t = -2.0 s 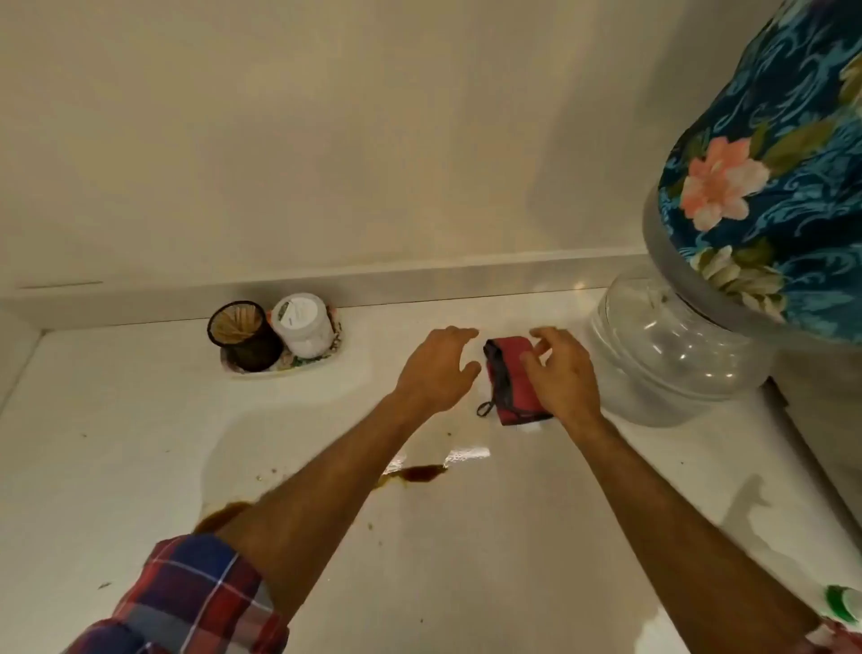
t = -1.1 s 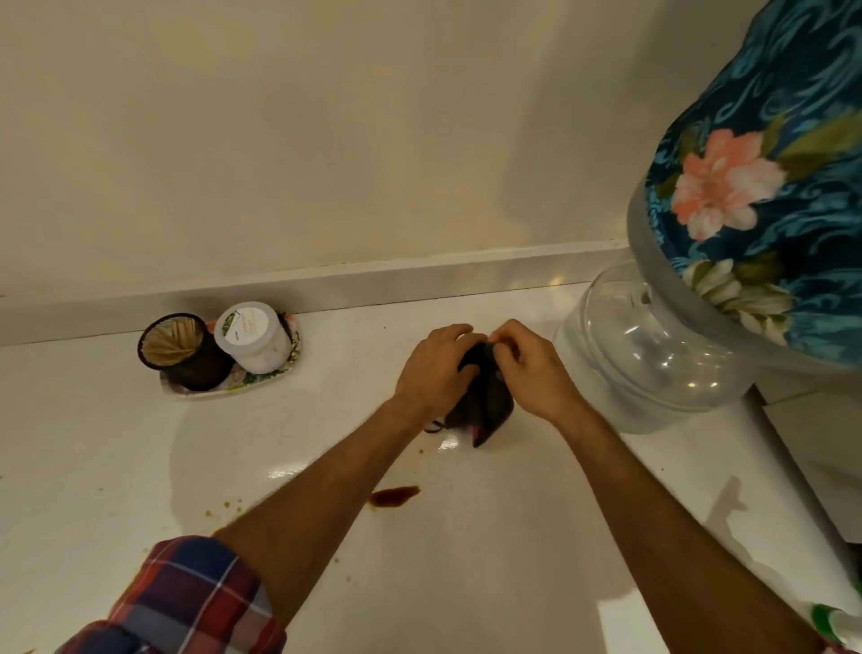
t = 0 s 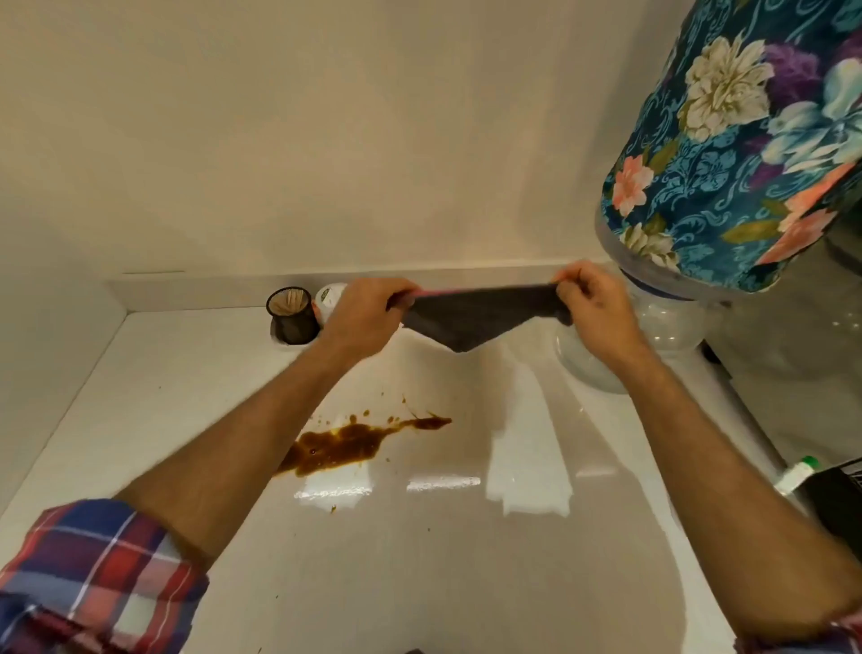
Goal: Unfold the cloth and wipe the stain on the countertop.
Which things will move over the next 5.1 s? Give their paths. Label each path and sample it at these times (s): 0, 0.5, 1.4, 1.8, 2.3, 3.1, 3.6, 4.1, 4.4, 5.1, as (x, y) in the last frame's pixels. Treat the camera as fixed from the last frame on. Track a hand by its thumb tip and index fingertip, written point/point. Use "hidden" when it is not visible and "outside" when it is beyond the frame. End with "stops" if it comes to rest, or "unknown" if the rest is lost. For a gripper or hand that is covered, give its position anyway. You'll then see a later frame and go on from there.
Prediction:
red and dark gray cloth: (474, 313) (448, 433) (409, 445) (339, 449) (252, 449) (226, 447) (211, 487) (329, 461) (380, 472) (367, 432)
left hand: (406, 298)/(418, 295) (422, 505)/(408, 502) (401, 432)/(392, 396) (326, 436)/(317, 399) (235, 443)/(213, 415) (191, 436)/(208, 410) (175, 522)/(167, 505) (309, 477)/(305, 475) (351, 471)/(368, 467) (201, 512)/(185, 475)
right hand: (562, 284)/(550, 288) (502, 475)/(500, 482) (410, 432)/(420, 405) (335, 437)/(347, 407) (246, 441)/(248, 415) (224, 480)/(247, 440) (217, 474)/(222, 440) (338, 448)/(347, 413) (349, 452)/(365, 427) (347, 434)/(342, 404)

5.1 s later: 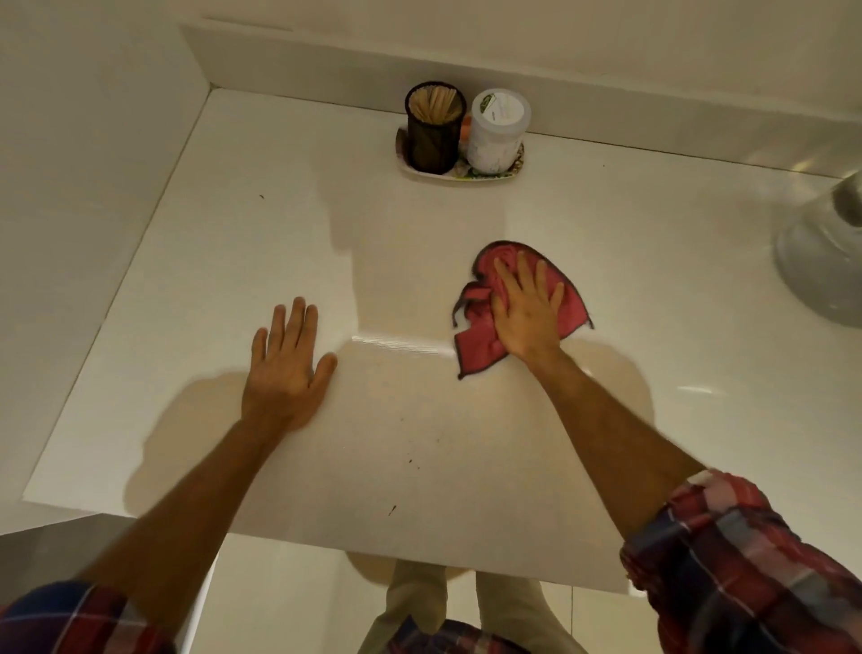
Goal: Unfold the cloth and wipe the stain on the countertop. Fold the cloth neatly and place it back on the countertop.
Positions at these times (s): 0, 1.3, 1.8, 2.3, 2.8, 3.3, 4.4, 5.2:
red and dark gray cloth: (515, 305) (399, 244) (316, 248) (683, 364) (473, 331) (648, 423) (505, 449) (698, 390)
left hand: (325, 355)/(306, 310) (319, 358)/(304, 305) (319, 354)/(302, 305) (317, 355)/(305, 308) (337, 363)/(329, 313) (316, 355)/(304, 306) (408, 376)/(397, 332) (693, 336)/(719, 310)
right hand: (490, 302)/(487, 264) (362, 242)/(382, 208) (313, 270)/(295, 243) (665, 348)/(680, 328) (446, 353)/(466, 317) (620, 415)/(627, 380) (508, 429)/(488, 406) outside/(746, 314)

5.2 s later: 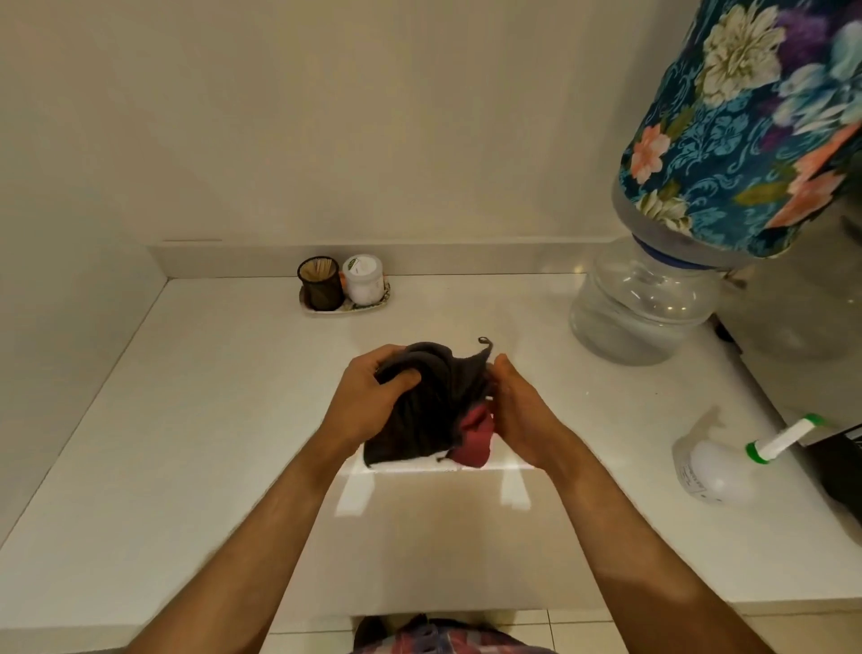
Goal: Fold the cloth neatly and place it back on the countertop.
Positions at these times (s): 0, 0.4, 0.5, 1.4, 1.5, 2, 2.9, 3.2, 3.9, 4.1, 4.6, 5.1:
red and dark gray cloth: (431, 405) (405, 385) (415, 380) (424, 380) (425, 392) (440, 418) (419, 456) (389, 451) (386, 457) (389, 458) (420, 449) (422, 452)
left hand: (416, 373)/(425, 357) (413, 349)/(429, 331) (408, 343)/(420, 322) (368, 370)/(356, 376) (362, 383)/(358, 388) (364, 366)/(372, 360) (370, 449)/(360, 426) (337, 413)/(347, 422) (356, 458)/(347, 451) (357, 458)/(346, 446) (432, 414)/(416, 393) (415, 441)/(395, 434)
right hand: (487, 355)/(461, 359) (459, 370)/(447, 363) (469, 361)/(456, 369) (496, 344)/(497, 351) (506, 360)/(511, 368) (516, 360)/(515, 358) (492, 430)/(493, 411) (348, 466)/(351, 431) (427, 467)/(439, 462) (438, 469)/(447, 460) (463, 438)/(459, 440) (431, 437)/(444, 418)

